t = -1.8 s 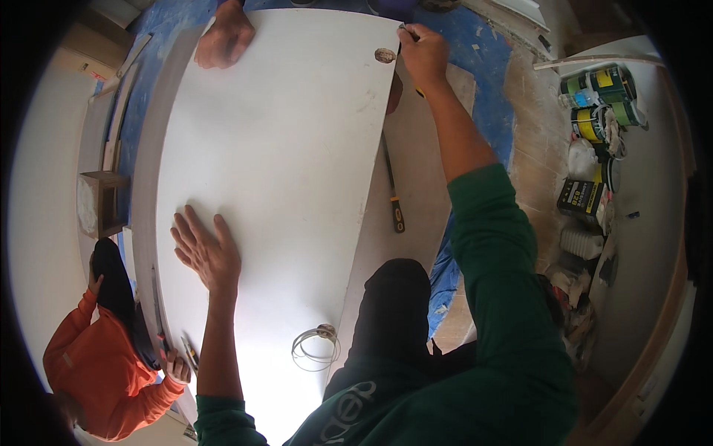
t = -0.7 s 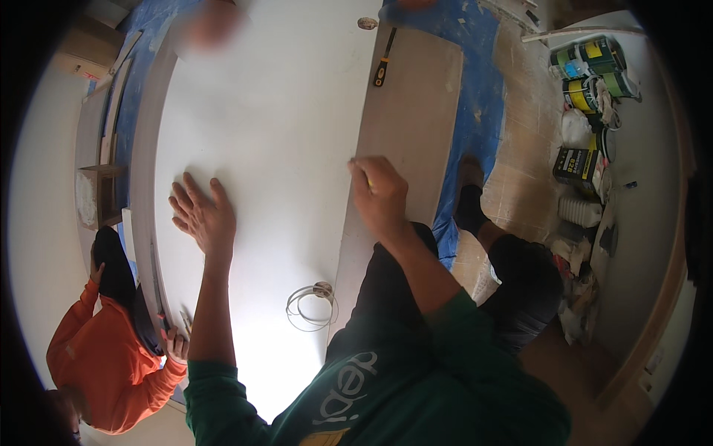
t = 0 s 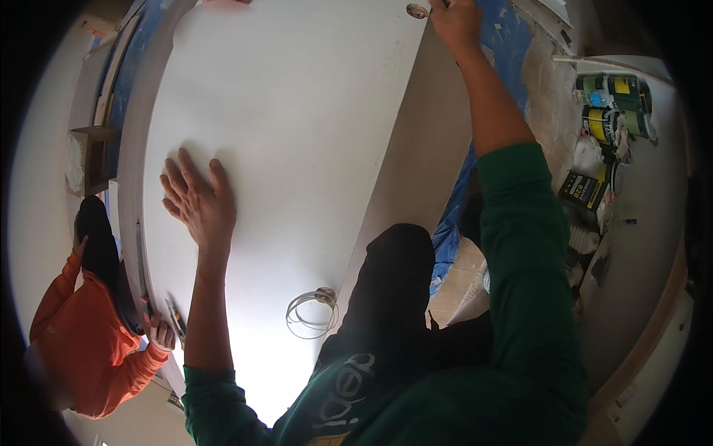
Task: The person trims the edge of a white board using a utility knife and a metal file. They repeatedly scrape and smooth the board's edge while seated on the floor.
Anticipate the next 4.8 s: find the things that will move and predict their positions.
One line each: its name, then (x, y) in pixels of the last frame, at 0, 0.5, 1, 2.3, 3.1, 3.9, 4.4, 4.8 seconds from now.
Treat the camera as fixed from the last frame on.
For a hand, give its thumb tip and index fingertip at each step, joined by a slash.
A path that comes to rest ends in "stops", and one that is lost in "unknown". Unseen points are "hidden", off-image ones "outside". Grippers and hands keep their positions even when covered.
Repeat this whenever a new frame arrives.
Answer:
yellow utility knife: (444, 9) (347, 282) (407, 119) (347, 263) hidden (431, 40) (435, 16) (358, 289)
right hand: outside (342, 275)/(343, 271) (390, 107)/(396, 106) (338, 259)/(344, 254) outside (416, 34)/(421, 35) (422, 9)/(426, 11) (342, 276)/(343, 271)

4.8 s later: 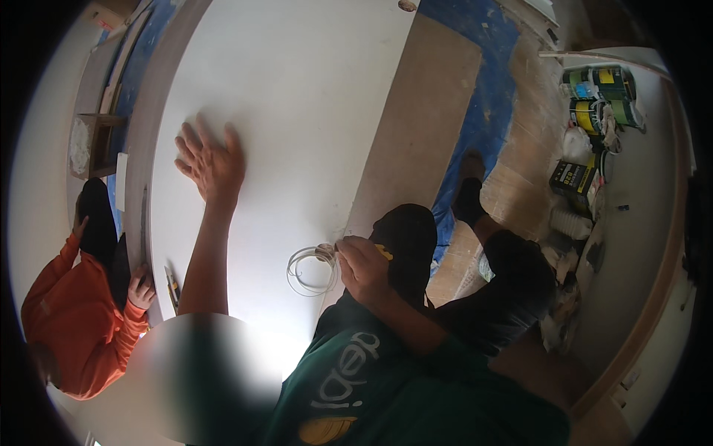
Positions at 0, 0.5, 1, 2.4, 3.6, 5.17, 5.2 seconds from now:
yellow utility knife: (359, 251) (421, 58) (389, 144) (429, 3) (425, 257) (359, 234) (358, 240)
left hand: (229, 126)/(196, 115) (232, 123)/(201, 110) (226, 130)/(193, 120) (229, 130)/(197, 118) (358, 232)/(362, 198) unknown
right hand: (343, 240)/(345, 232) (402, 58)/(407, 59) (374, 129)/(377, 127) (413, 7)/(418, 6) (427, 240)/(419, 225) (360, 244)/(363, 219) (360, 247)/(362, 222)

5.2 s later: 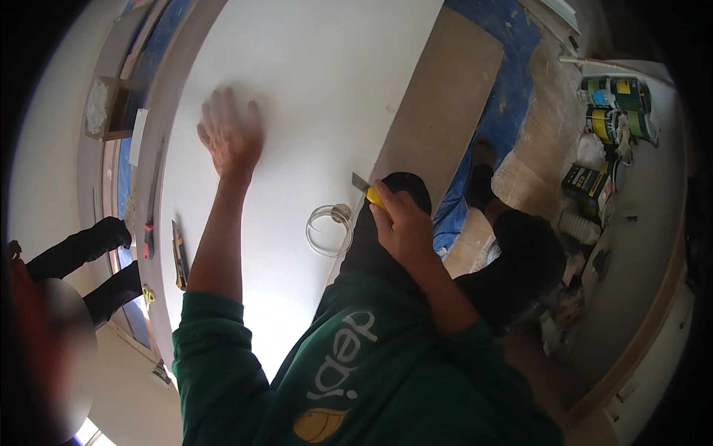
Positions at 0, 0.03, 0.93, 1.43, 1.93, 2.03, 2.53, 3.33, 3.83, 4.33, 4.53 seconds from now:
yellow utility knife: (375, 197) (374, 203) (382, 166) (401, 130) (401, 132) (401, 137) (430, 72) (441, 41) (449, 32) (451, 13) (451, 9)
right hand: (376, 208)/(381, 182) (376, 210)/(380, 185) (383, 183)/(389, 158) (395, 151)/(401, 129) (399, 144)/(403, 124) (401, 144)/(407, 123) (420, 83)/(427, 66) (438, 46)/(443, 36) (445, 38)/(450, 27) (447, 18)/(450, 8) (448, 13)/(452, 4)

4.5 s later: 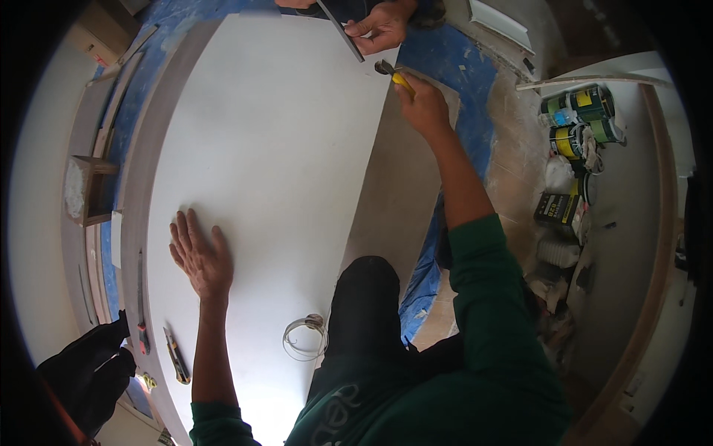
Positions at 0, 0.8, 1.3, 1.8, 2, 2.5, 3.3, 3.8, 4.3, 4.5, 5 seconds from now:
yellow utility knife: (400, 80) (426, 99) (408, 100) (412, 108) (408, 97) (408, 98) (412, 76) (402, 77) (375, 171) (403, 64) (352, 240)
right hand: (398, 87)/(401, 74) (417, 69)/(418, 70) (392, 62)/(397, 67) (405, 65)/(400, 76) (409, 60)/(399, 68) (411, 53)/(401, 56) (403, 42)/(404, 44) (391, 74)/(395, 77) (364, 162)/(367, 161) (391, 59)/(396, 60) (340, 238)/(344, 229)

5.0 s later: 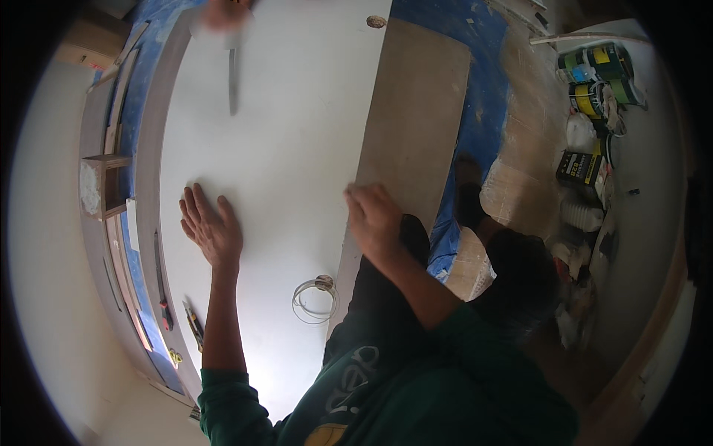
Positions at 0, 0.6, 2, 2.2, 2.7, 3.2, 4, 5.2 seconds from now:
yellow utility knife: (360, 198) (394, 55) (396, 191) (372, 186) (372, 168) (363, 198) (398, 193) (370, 237)
right hand: (347, 197)/(351, 188) (379, 49)/(386, 50) (376, 187)/(379, 182) (362, 189)/(370, 179) (366, 172)/(371, 161) (361, 200)/(364, 187) (382, 180)/(386, 174) (342, 240)/(353, 230)

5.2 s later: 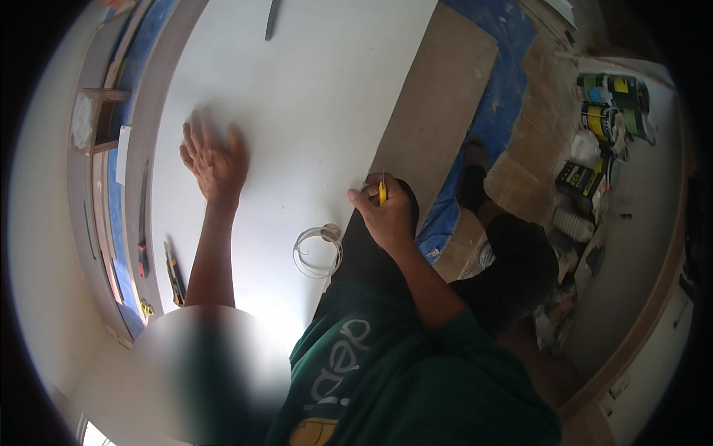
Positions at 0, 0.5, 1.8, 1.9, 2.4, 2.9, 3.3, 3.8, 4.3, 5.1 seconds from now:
yellow utility knife: (382, 193) (380, 186) (378, 174) (378, 173) (385, 175) (388, 158) (382, 171) (392, 147) (381, 176) (384, 180)
right hand: (353, 192)/(365, 184) (371, 192)/(381, 170) (371, 180)/(378, 164) (371, 180)/(378, 165) (377, 174)/(384, 159) (378, 164)/(384, 150) (375, 172)/(382, 156) (379, 157)/(386, 142) (372, 176)/(379, 161) (374, 175)/(381, 165)

